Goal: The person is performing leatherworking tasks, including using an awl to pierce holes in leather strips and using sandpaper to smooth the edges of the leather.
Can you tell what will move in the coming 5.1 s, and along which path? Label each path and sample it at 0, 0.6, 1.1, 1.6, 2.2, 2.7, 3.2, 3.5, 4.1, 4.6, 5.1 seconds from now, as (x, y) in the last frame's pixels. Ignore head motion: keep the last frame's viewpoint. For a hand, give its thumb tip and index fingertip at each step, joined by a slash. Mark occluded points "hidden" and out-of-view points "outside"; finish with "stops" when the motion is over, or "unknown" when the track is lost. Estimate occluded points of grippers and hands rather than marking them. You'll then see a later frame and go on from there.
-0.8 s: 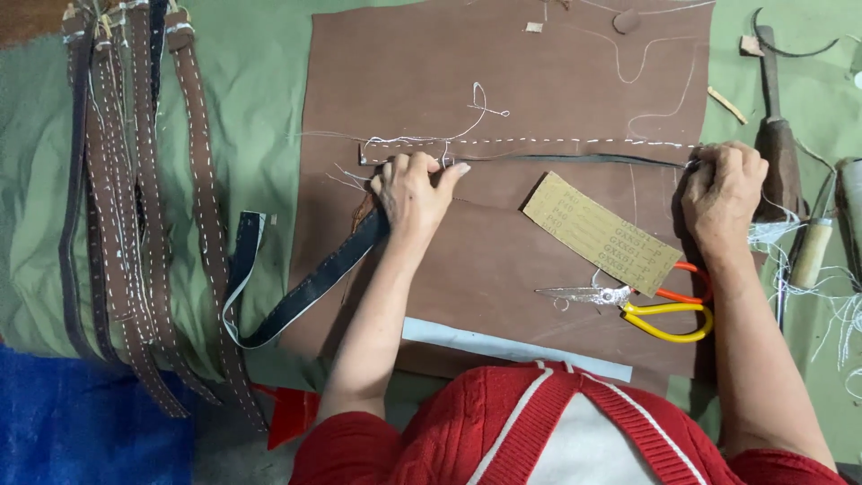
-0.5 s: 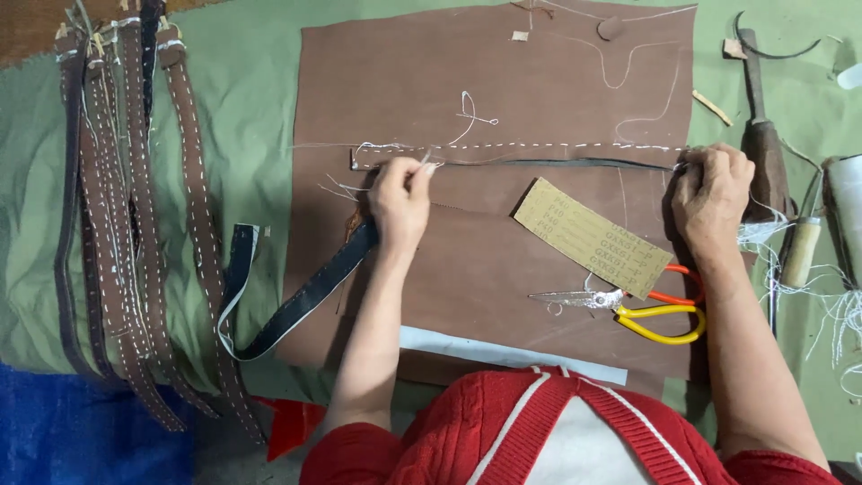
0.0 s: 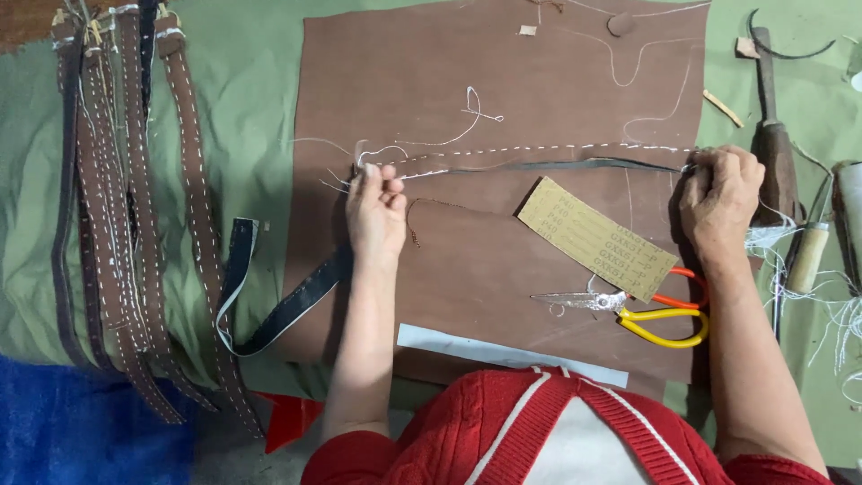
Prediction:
brown leather strap with white stitching: (532, 156) (533, 155) (532, 153) (531, 153) (524, 151) (535, 155) (541, 155) (558, 160) (555, 158) (551, 159) (563, 158)
black strip with pale edge: (276, 323) (276, 323) (276, 323) (253, 337) (175, 212) (224, 134) (257, 188) stops
small pale square leather scrap: (528, 30) (528, 30) (528, 30) (528, 30) (528, 30) (528, 30) (528, 30) (528, 30) (528, 30) (536, 30) (545, 48)
left hand: (370, 166)/(374, 169) (206, 204)/(211, 207) (254, 216)/(252, 219) (350, 255)/(349, 251) (15, 143)/(39, 136) (250, 141)/(217, 121) (331, 34)/(336, 24) outside outside (533, 27)/(529, 28) (537, 44)/(540, 41)

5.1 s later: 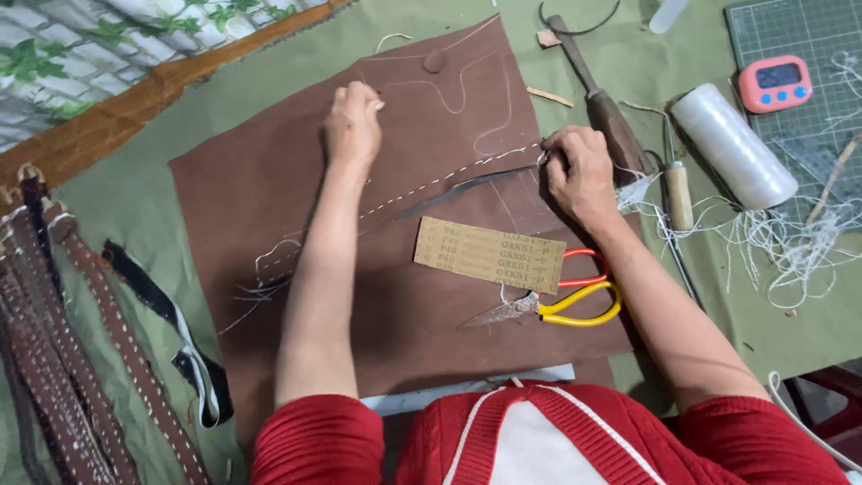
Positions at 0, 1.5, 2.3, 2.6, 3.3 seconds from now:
tan sandpaper sheet: (489, 255) (489, 255) (481, 251) (480, 255) (519, 185)
small pale square leather scrap: (379, 105) (493, 75) stops
left hand: (372, 103)/(372, 101) (416, 206)/(410, 201) (414, 222)/(414, 208) stops
right hand: (559, 155)/(549, 148) (448, 194)/(441, 179) (454, 299)/(450, 248) (475, 272)/(458, 223) (515, 160)/(507, 152)

